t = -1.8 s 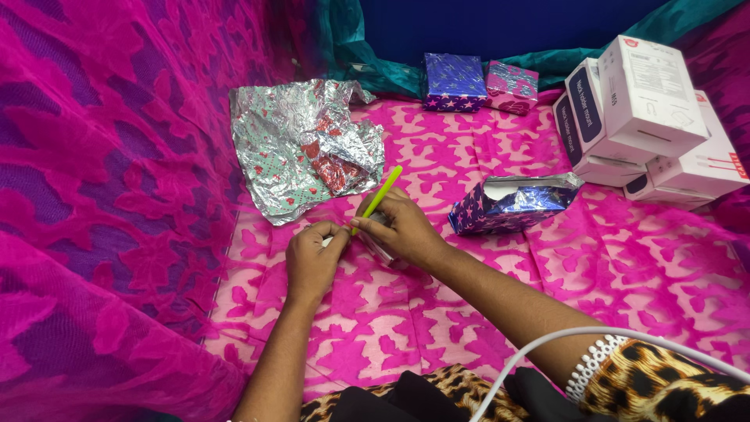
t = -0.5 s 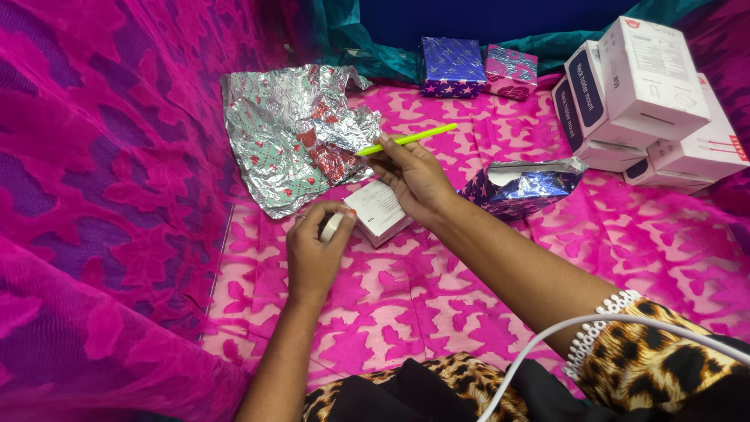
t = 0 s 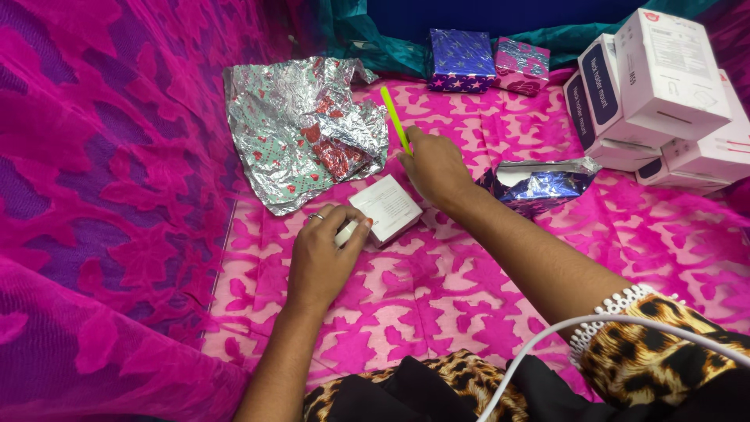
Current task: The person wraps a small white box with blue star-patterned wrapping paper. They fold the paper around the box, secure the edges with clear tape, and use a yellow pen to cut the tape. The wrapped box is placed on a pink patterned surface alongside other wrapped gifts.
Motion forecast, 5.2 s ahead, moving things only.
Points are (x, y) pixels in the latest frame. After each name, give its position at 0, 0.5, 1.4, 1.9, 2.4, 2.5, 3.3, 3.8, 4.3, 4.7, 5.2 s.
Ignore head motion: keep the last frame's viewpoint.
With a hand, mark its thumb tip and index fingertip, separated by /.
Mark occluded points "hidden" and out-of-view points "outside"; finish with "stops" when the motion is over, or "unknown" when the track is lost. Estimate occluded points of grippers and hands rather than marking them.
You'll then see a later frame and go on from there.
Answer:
yellow pen: (397, 123) (409, 153) stops
roll of clear tape: (346, 232) (353, 233) (353, 235) (356, 242) (358, 243) (357, 243) (358, 236) stops
left hand: (369, 222)/(360, 221) (371, 231)/(369, 218) (371, 231)/(358, 207) (349, 215)/(356, 218) (356, 224)/(357, 222) (356, 223)/(358, 221) (356, 223)/(345, 220) (358, 190)/(347, 189) (385, 185)/(375, 178) (422, 240)/(412, 229) (498, 246)/(487, 227)
right hand: (400, 156)/(410, 140) (374, 217)/(364, 200) (379, 212)/(396, 204) (378, 219)/(395, 205) (381, 216)/(395, 206) (381, 217)/(395, 206) (380, 220)/(393, 211) (377, 220)/(392, 209) (389, 208)/(393, 196) (472, 191)/(442, 209) (551, 216)/(546, 206)

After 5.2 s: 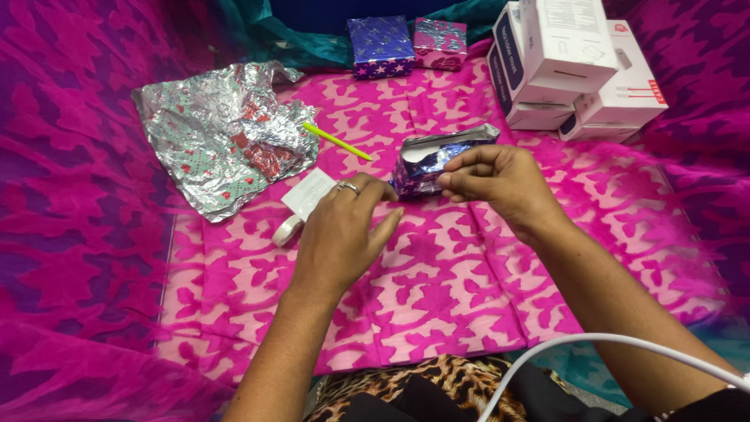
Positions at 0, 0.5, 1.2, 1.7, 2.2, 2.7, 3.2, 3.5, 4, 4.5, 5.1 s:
box partly wrapped in blue star paper: (443, 164) (414, 154) (430, 163) (430, 163) (436, 158) (441, 155) stops
left hand: (398, 215)/(386, 199) (384, 173)/(351, 131) (420, 163)/(395, 142) (423, 154)/(397, 143) (419, 156)/(396, 134) (418, 166)/(400, 135) (396, 163)/(402, 135) (396, 162)/(400, 138) (398, 163)/(401, 137) (399, 159)/(400, 138) (416, 159)/(402, 133)
right hand: (449, 178)/(446, 169) (451, 141)/(478, 68) (437, 159)/(453, 79) (437, 153)/(454, 91) (452, 136)/(469, 77) (446, 160)/(444, 120) (444, 160)/(436, 123) (436, 166)/(428, 126) (417, 170)/(423, 112) (408, 153)/(437, 90) (427, 142)/(454, 75)

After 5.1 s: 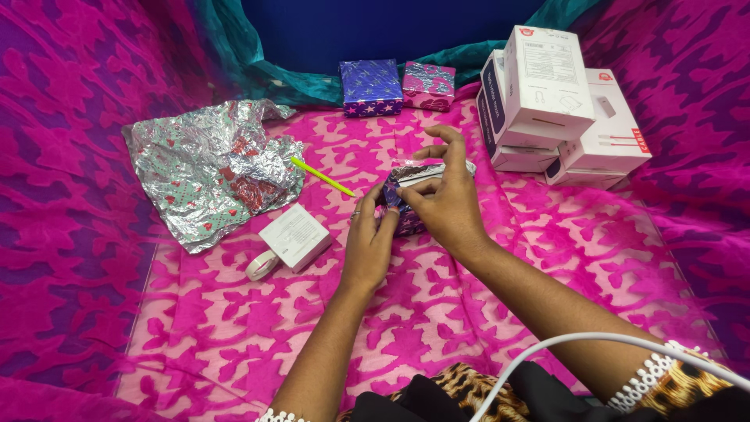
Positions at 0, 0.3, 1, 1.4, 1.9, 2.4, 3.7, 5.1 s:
left hand: (394, 207)/(383, 180) (405, 214)/(383, 182) (400, 211)/(383, 181) (394, 214)/(383, 183) (391, 207)/(385, 184) (400, 204)/(393, 195) (414, 208)/(405, 206) (415, 210)/(402, 207)
right hand: (405, 191)/(431, 130) (406, 185)/(433, 128) (418, 209)/(420, 161) (414, 212)/(413, 164) (415, 209)/(418, 154) (410, 196)/(440, 141) (428, 219)/(442, 192) (424, 220)/(433, 194)

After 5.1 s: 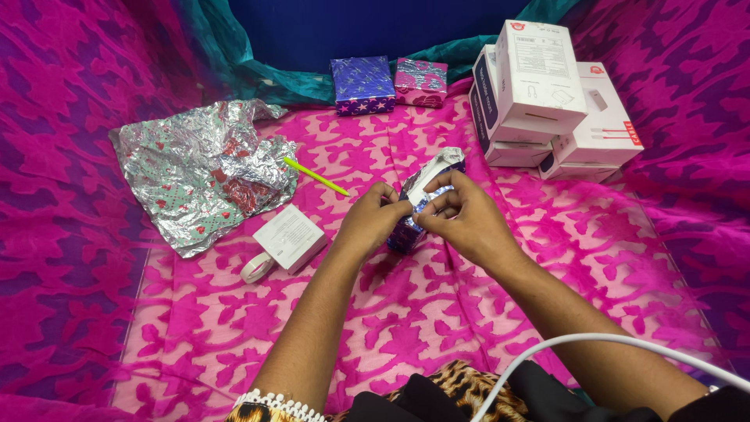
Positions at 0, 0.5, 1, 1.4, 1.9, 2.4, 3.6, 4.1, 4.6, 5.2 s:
box partly wrapped in blue star paper: (423, 200) (423, 200) (425, 198) (425, 197) (425, 197) (429, 197) (411, 205) (408, 205) (409, 205) (401, 205)
left hand: (409, 208)/(396, 206) (411, 208)/(396, 205) (418, 216)/(395, 204) (418, 216)/(397, 202) (417, 218)/(396, 206) (433, 237)/(398, 200) (363, 195)/(369, 181) (394, 209)/(372, 179) (402, 209)/(414, 197) (422, 211)/(440, 191)
right hand: (417, 218)/(426, 191) (429, 217)/(442, 190) (432, 213)/(449, 188) (440, 216)/(448, 196) (439, 221)/(443, 206) (444, 215)/(463, 167) (464, 191)/(454, 187) (449, 206)/(451, 182) (445, 195)/(443, 186) (462, 182)/(448, 186)

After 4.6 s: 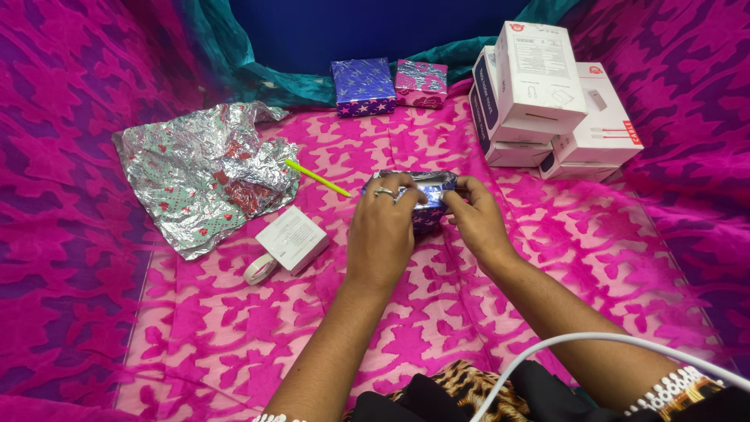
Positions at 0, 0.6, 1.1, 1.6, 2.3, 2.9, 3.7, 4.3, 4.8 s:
box partly wrapped in blue star paper: (412, 203) (404, 203) (407, 201) (401, 203) (403, 198) (404, 199) (395, 215) stops
left hand: (405, 207)/(417, 195) (425, 209)/(442, 188) (418, 208)/(439, 150) (408, 211)/(426, 161) (420, 207)/(441, 159) (409, 218)/(434, 170) (362, 255)/(348, 211) (286, 286)/(252, 250) (274, 291)/(266, 262)
right hand: (447, 193)/(445, 185) (464, 180)/(450, 184) (454, 190)/(446, 189) (441, 192)/(440, 192) (440, 189)/(438, 194) (440, 191)/(437, 197) (394, 258)/(397, 250) (326, 257)/(308, 240) (339, 199)/(331, 180)

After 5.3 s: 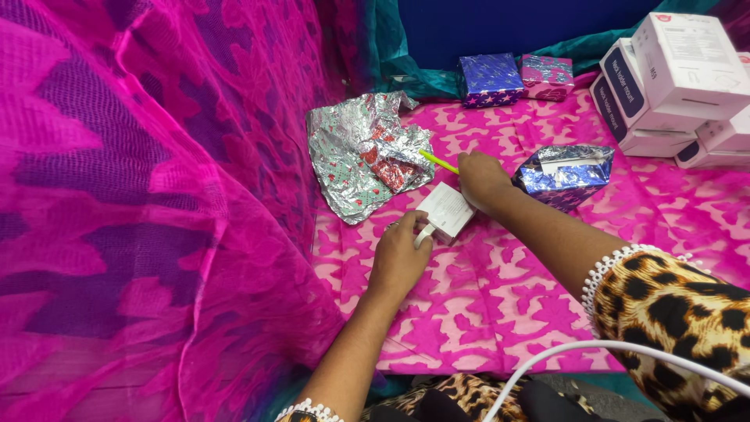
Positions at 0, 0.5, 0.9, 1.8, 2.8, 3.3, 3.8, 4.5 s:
yellow pen: (448, 166) (446, 134) (442, 174) (440, 178) (441, 180) (439, 191) (440, 190) (449, 181)
roll of clear tape: (423, 234) (416, 228) (412, 230) (396, 245) (398, 248) (412, 245) (406, 248) (409, 250)
left hand: (427, 239)/(424, 219) (424, 229)/(415, 211) (421, 230)/(413, 215) (410, 230)/(406, 243) (414, 226)/(410, 233) (417, 222)/(414, 230) (407, 228)/(412, 233) (411, 228)/(414, 233)
right hand: (464, 177)/(466, 167) (448, 173)/(456, 161) (430, 194)/(426, 192) (427, 200)/(423, 194) (428, 204)/(427, 193) (427, 212)/(429, 201) (424, 212)/(431, 203) (430, 204)/(432, 194)

